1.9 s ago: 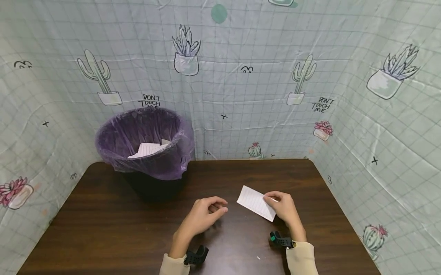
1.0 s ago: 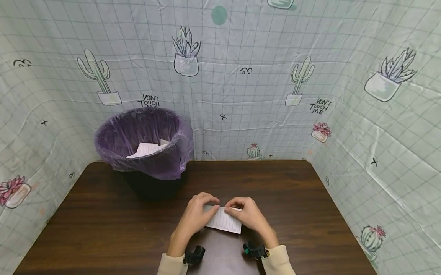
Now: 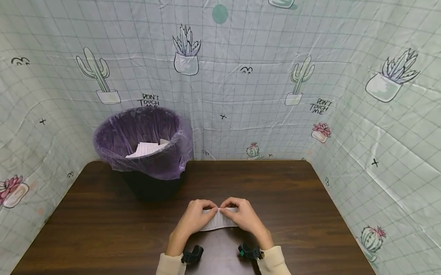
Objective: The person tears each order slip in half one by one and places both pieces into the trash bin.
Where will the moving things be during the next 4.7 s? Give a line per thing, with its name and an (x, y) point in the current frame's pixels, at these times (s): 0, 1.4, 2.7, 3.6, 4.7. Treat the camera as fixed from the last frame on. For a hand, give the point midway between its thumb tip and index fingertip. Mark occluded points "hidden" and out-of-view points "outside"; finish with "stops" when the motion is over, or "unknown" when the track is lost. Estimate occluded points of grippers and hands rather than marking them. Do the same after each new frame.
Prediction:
white lined order slip: (219, 219) (220, 214) (220, 211) stops
left hand: (220, 207) (214, 202) (205, 201) stops
right hand: (221, 208) (230, 200) (240, 199) stops

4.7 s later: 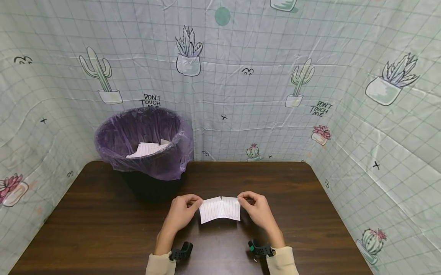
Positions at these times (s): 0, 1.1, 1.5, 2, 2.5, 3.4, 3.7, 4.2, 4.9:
white lined order slip: (220, 209) (220, 207) (220, 206) (217, 204) (218, 203) (217, 202) (215, 201) (205, 204) (201, 211)
left hand: (204, 200) (204, 199) (203, 199) (202, 197) (202, 198) (201, 197) (200, 197) (197, 196) (194, 202)
right hand: (239, 198) (240, 196) (240, 196) (244, 195) (243, 195) (244, 195) stops

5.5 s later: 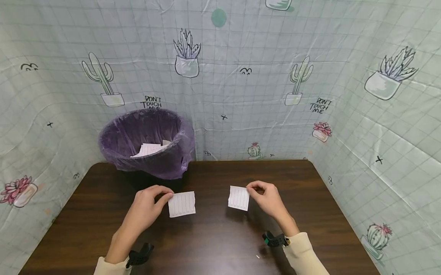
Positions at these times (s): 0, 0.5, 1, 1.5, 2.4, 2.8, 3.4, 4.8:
white lined order slip: (182, 204) (169, 197) (152, 177) (130, 154) (112, 136) (117, 130) (125, 132) hidden
small white lined paper piece: (238, 198) (233, 190) (220, 172) (204, 149) (180, 125) (175, 124) (164, 126) hidden
left hand: (175, 194) (163, 185) (143, 167) (118, 142) (99, 123) (104, 118) (118, 120) unknown
right hand: (247, 188) (242, 179) (229, 161) (213, 137) (190, 113) (185, 111) (175, 115) unknown

